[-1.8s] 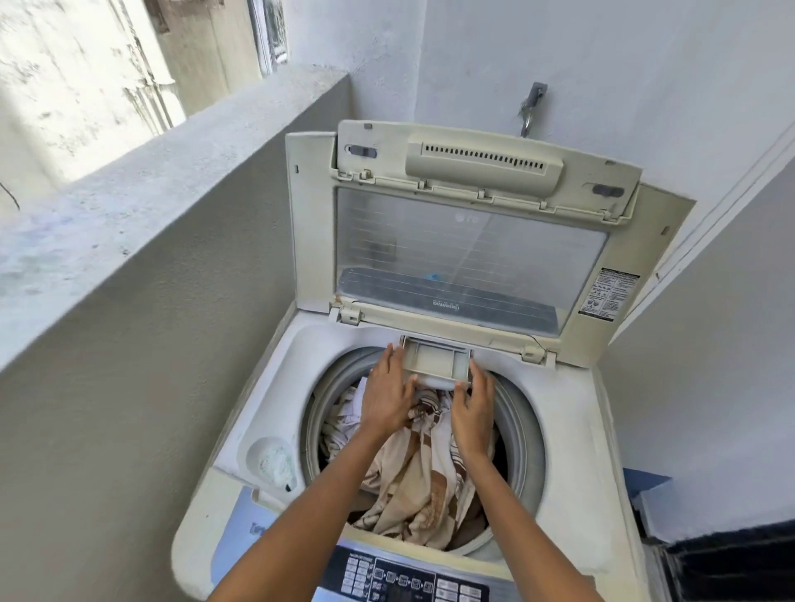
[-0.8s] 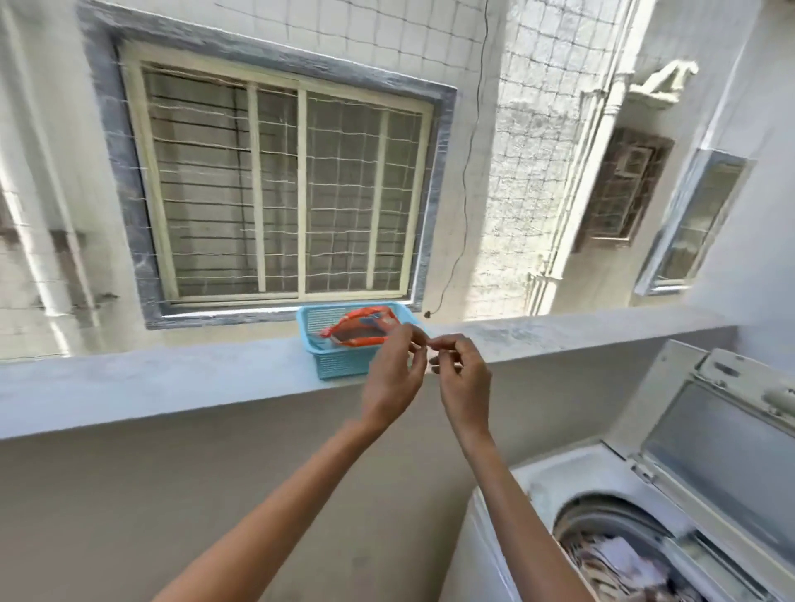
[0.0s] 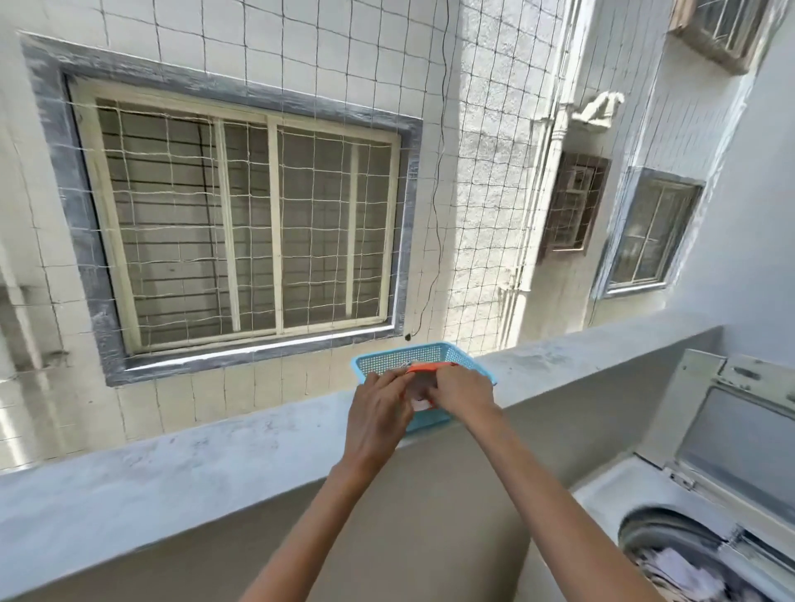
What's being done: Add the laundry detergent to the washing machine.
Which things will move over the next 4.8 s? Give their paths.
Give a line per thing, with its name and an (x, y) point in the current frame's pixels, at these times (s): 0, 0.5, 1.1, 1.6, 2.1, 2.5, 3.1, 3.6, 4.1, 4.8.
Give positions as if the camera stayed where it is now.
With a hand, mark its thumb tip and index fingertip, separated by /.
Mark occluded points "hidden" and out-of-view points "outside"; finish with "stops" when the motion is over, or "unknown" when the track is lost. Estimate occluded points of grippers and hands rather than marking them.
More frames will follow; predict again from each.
orange detergent packet: (422, 385) (425, 380) (423, 373) (421, 375) (434, 374) (438, 374) stops
white plastic spoon: hidden hidden hidden hidden (455, 372) (458, 385) (556, 343) (690, 436) (789, 536) (788, 553)
left hand: (403, 409)/(416, 375) (408, 388)/(415, 363) (411, 386)/(411, 360) (414, 389)/(414, 362) (414, 381)/(413, 360) (400, 356)/(416, 351) (498, 341)/(508, 340) (652, 427)/(671, 425) (728, 505)/(737, 507) (739, 566)/(739, 547)
right hand: (432, 382)/(438, 378) (441, 371)/(443, 366) (437, 354)/(438, 355) (432, 362)/(439, 366) (469, 362)/(479, 357) (484, 380)/(495, 374) (602, 341)/(615, 342) (730, 446)/(767, 451) outside outside

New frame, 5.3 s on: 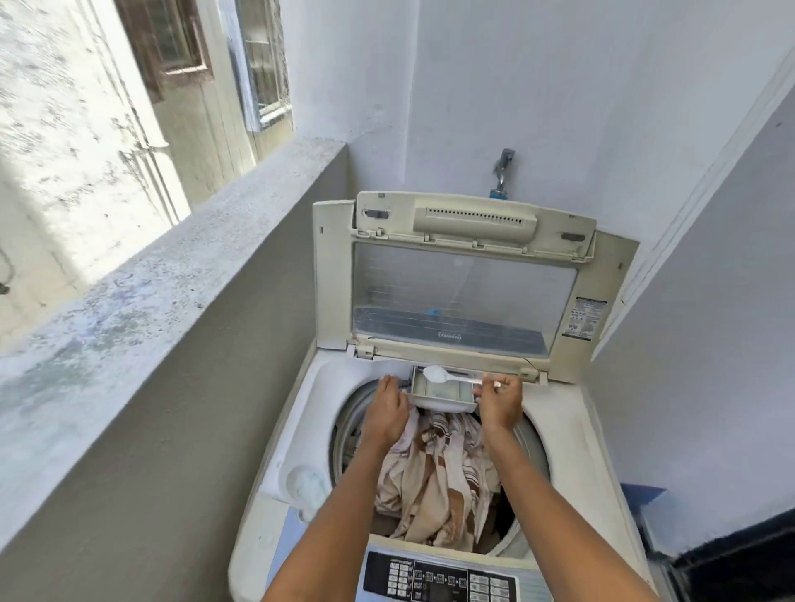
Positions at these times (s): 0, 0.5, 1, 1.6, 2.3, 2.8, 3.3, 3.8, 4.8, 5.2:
white plastic spoon: (451, 377) (345, 424) hidden hidden hidden hidden (233, 475) (459, 381) (463, 378) (451, 378)
left hand: (403, 388)/(393, 373) (230, 460)/(218, 430) unknown
right hand: (485, 376)/(493, 379) (396, 384)/(417, 397) outside unknown

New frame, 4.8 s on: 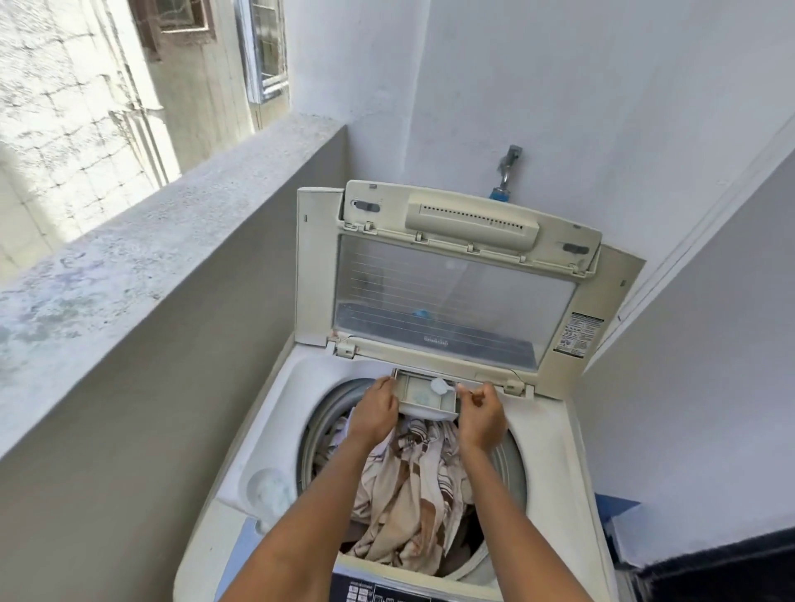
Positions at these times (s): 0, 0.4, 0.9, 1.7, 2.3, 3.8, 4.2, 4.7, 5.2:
white plastic spoon: (446, 389) (433, 389) (143, 546) hidden hidden hidden hidden hidden hidden
left hand: (393, 392)/(393, 376) (367, 382)/(361, 370) outside unknown
right hand: (457, 384)/(466, 399) (467, 388)/(469, 397) (239, 468)/(261, 491) unknown

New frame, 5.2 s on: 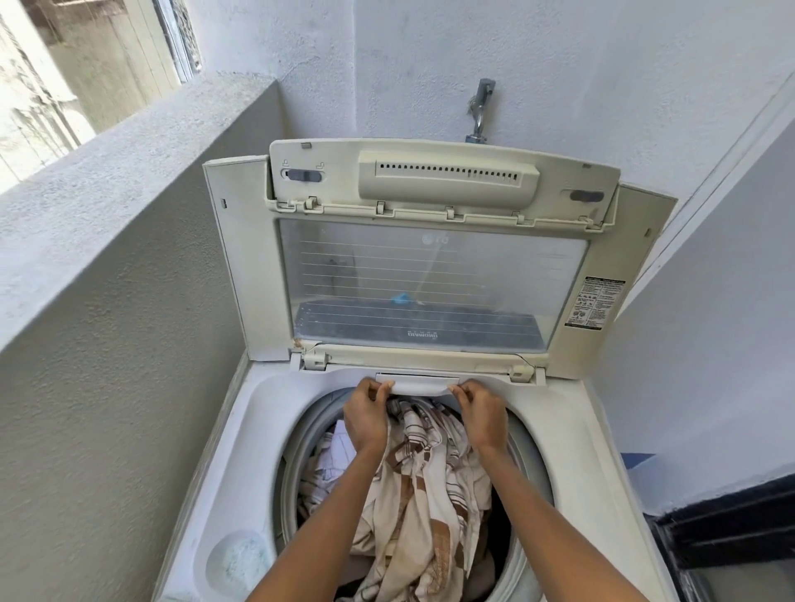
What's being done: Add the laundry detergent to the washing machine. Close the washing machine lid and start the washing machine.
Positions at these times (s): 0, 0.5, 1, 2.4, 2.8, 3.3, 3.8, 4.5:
detergent dispenser drawer: (419, 385) (415, 386) (387, 380) hidden hidden hidden hidden hidden
washing machine lid: (429, 267) (429, 267) (429, 267) (430, 274) (450, 290) (427, 440) (419, 471) (420, 475)
left hand: (389, 379)/(385, 396) (391, 381)/(389, 388) (374, 376)/(361, 365) (428, 122)/(421, 142) (451, 162)/(429, 183) (473, 472)/(417, 517) (433, 585)/(398, 580) outside
right hand: (452, 386)/(458, 398) (438, 385)/(443, 397) (391, 385)/(394, 369) (457, 132)/(464, 146) (455, 197)/(505, 221) (442, 581)/(523, 573) outside outside

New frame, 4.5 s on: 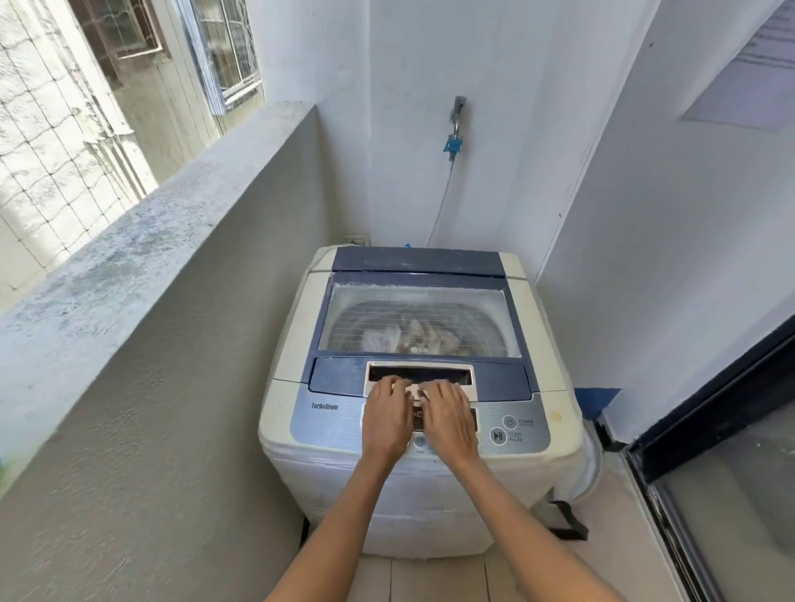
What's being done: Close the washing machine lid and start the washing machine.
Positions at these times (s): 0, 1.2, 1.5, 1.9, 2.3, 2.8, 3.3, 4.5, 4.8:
left hand: (405, 394)/(407, 384) (492, 450)/(486, 427) (492, 452)/(485, 427) (462, 476)/(455, 451) (408, 471)/(401, 451) (408, 471)/(400, 450) (452, 466)/(437, 445) (485, 458)/(474, 437) (485, 457)/(474, 436)
right hand: (427, 398)/(422, 396) (512, 435)/(514, 425) (512, 442)/(515, 426) (504, 452)/(501, 434) (424, 481)/(417, 456) (422, 481)/(419, 453) (468, 470)/(470, 450) (518, 467)/(505, 447) (511, 466)/(502, 450)

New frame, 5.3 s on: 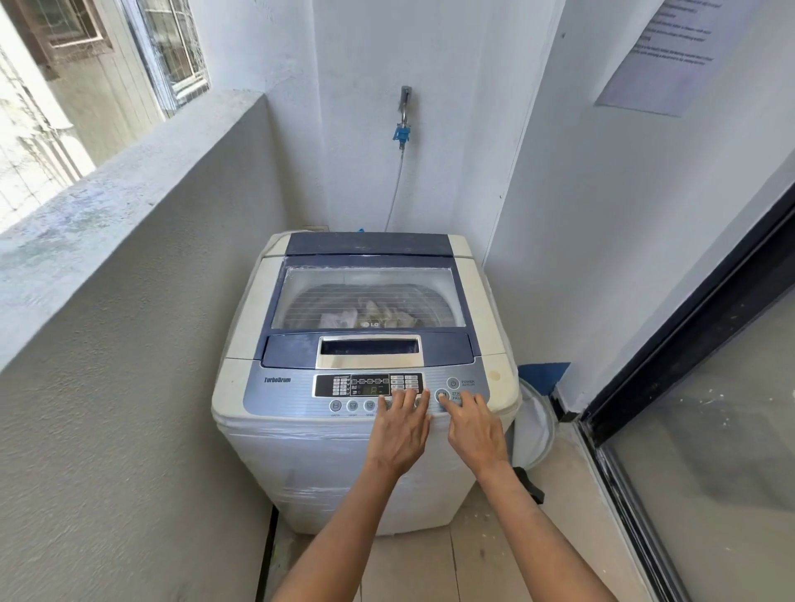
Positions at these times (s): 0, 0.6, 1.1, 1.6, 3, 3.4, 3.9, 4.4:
left hand: (428, 417)/(421, 401) (382, 375)/(388, 370) (363, 302)/(373, 304) (350, 297)/(370, 312) stops
right hand: (455, 432)/(444, 407) (400, 381)/(388, 364) (374, 308)/(366, 302) (382, 300)/(369, 309) (387, 298)/(372, 312) stops

